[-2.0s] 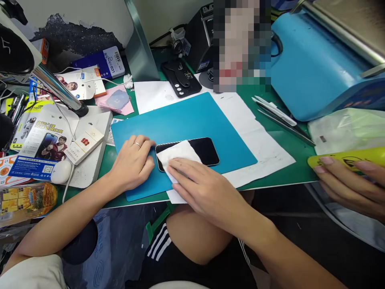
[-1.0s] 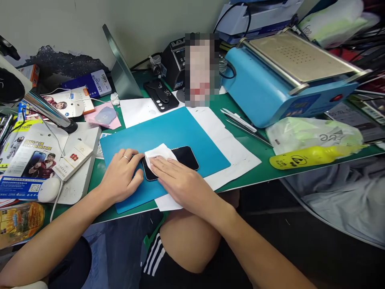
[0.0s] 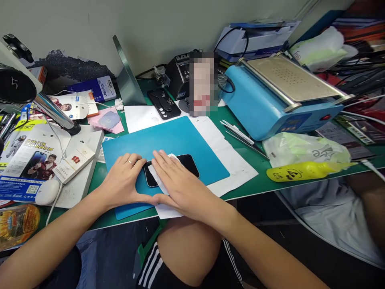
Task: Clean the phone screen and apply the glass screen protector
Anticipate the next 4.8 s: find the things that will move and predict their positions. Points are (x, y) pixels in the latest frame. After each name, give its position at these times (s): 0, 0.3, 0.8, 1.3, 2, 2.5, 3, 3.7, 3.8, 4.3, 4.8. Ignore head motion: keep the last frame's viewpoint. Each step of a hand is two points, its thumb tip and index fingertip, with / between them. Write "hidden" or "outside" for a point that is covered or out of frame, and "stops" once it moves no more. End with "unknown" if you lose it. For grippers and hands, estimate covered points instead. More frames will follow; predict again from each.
white cleaning wipe: (161, 170) (166, 160) (177, 160) (165, 167) (162, 158) (181, 166) (164, 156) (185, 153) (177, 152) (186, 163) (160, 160)
left hand: (161, 206)/(149, 163) (159, 205)/(149, 162) (146, 197)/(146, 149) (144, 185)/(142, 140) (145, 188)/(143, 140) (147, 187)/(147, 143) (145, 189)/(146, 142) (144, 190)/(145, 142) (143, 188)/(144, 142) (143, 186)/(145, 142) (139, 187)/(144, 142)
right hand: (152, 199)/(152, 162) (144, 198)/(147, 154) (151, 195)/(156, 151) (141, 213)/(146, 161) (131, 189)/(140, 148) (159, 199)/(161, 158) (135, 188)/(142, 148) (157, 177)/(164, 144) (144, 179)/(154, 143) (159, 190)/(162, 155) (127, 190)/(134, 152)

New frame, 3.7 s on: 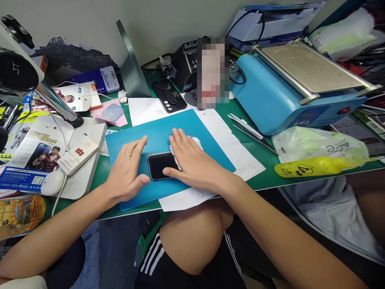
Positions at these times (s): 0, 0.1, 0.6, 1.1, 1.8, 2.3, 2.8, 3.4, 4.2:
white cleaning wipe: (189, 147) (181, 146) (191, 157) (163, 154) (196, 159) (194, 151) (192, 143) stops
left hand: (148, 182)/(149, 135) (147, 180)/(148, 134) (147, 178)/(149, 134) (143, 179)/(148, 134) (150, 174)/(149, 147) (166, 191)/(151, 151) (158, 182)/(150, 158) stops
right hand: (160, 170)/(168, 138) (147, 172)/(157, 137) (162, 184)/(166, 148) (130, 183)/(137, 146) (191, 174)/(187, 150) (204, 129)/(200, 109) (157, 159)/(150, 162) (158, 158)/(150, 160) (158, 155)/(150, 161)

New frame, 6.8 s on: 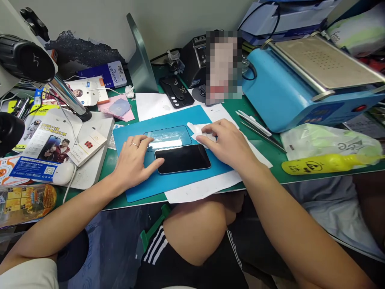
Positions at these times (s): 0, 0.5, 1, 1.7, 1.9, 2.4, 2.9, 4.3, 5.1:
white cleaning wipe: (202, 134) (199, 157) (172, 153) (172, 156) (171, 161) (175, 158) (174, 157) (161, 161) (161, 163)
left hand: (162, 159)/(153, 141) (170, 179)/(160, 145) (159, 169)/(161, 138) (158, 166)/(161, 137) (159, 166)/(161, 137) (160, 167)/(162, 142) (167, 176)/(171, 158) (146, 159)/(153, 157) (152, 158)/(154, 158)
right hand: (199, 134)/(201, 132) (209, 167)/(199, 158) (155, 192)/(162, 152) (153, 193)/(160, 153) (153, 202)/(161, 160) (152, 191)/(166, 154) (154, 191)/(156, 157) (144, 191)/(156, 156) (146, 194)/(155, 157)

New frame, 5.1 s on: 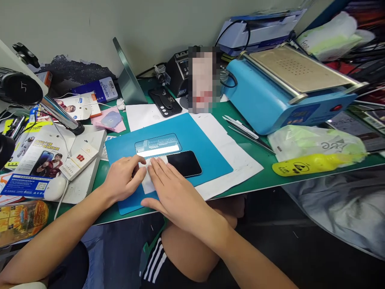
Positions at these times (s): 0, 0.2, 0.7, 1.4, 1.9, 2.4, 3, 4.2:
white cleaning wipe: (153, 173) (154, 174) (158, 166) (184, 157) (162, 171) (183, 169) (149, 171) (165, 166)
right hand: (139, 206)/(147, 166) (139, 205)/(148, 165) (145, 186)/(154, 151) (172, 173)/(179, 139) (153, 197)/(158, 153) (174, 195)/(178, 152) (132, 196)/(141, 150) (144, 176)/(154, 139)

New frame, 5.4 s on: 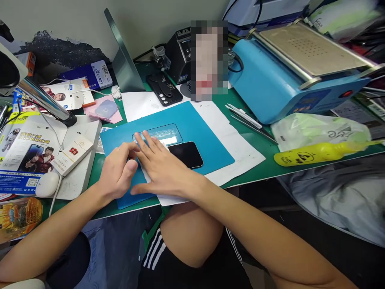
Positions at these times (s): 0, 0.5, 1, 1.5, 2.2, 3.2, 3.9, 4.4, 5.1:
white cleaning wipe: (149, 169) (169, 158) (154, 171) (151, 163) (178, 158) (165, 159) (181, 165) (150, 165) (194, 157)
left hand: (135, 161)/(140, 154) (140, 166)/(145, 159) (136, 177)/(139, 175) (139, 166)/(140, 165) (136, 166)/(138, 165) (138, 160)/(140, 154) (136, 157)/(138, 155) (127, 164)/(125, 156) (152, 128)/(150, 128)
right hand: (128, 192)/(130, 145) (155, 175)/(158, 135) (142, 201)/(138, 149) (132, 177)/(134, 134) (164, 170)/(164, 129) (148, 172)/(152, 131) (166, 184)/(167, 138) (131, 184)/(134, 137) (180, 168)/(194, 135)

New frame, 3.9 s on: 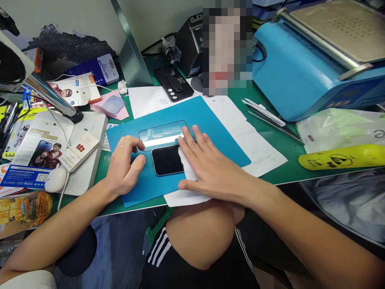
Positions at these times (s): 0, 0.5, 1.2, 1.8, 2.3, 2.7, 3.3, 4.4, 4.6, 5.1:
white cleaning wipe: (189, 165) (155, 163) (203, 156) (223, 158) (241, 144) (234, 143) stops
glass screen protector: (164, 135) (164, 135) (164, 135) (162, 135) (162, 135) (162, 136) (164, 136) (165, 137) (176, 135) (187, 142)
left hand: (141, 155)/(143, 153) (132, 163)/(130, 155) (158, 125)/(156, 125) (147, 130)/(141, 129) (147, 146)/(141, 131) (146, 154)/(140, 131) (145, 153)/(139, 135) (142, 132)/(143, 131) (154, 146)/(150, 128) (165, 164)/(162, 141)
right hand: (172, 184)/(174, 136) (135, 183)/(139, 135) (187, 168)/(204, 132) (232, 150)/(218, 133) (235, 141)/(231, 144) (197, 118)/(185, 119) (185, 116)/(183, 123) (198, 120)/(199, 127) (212, 125)/(208, 129) (227, 144)/(224, 147)

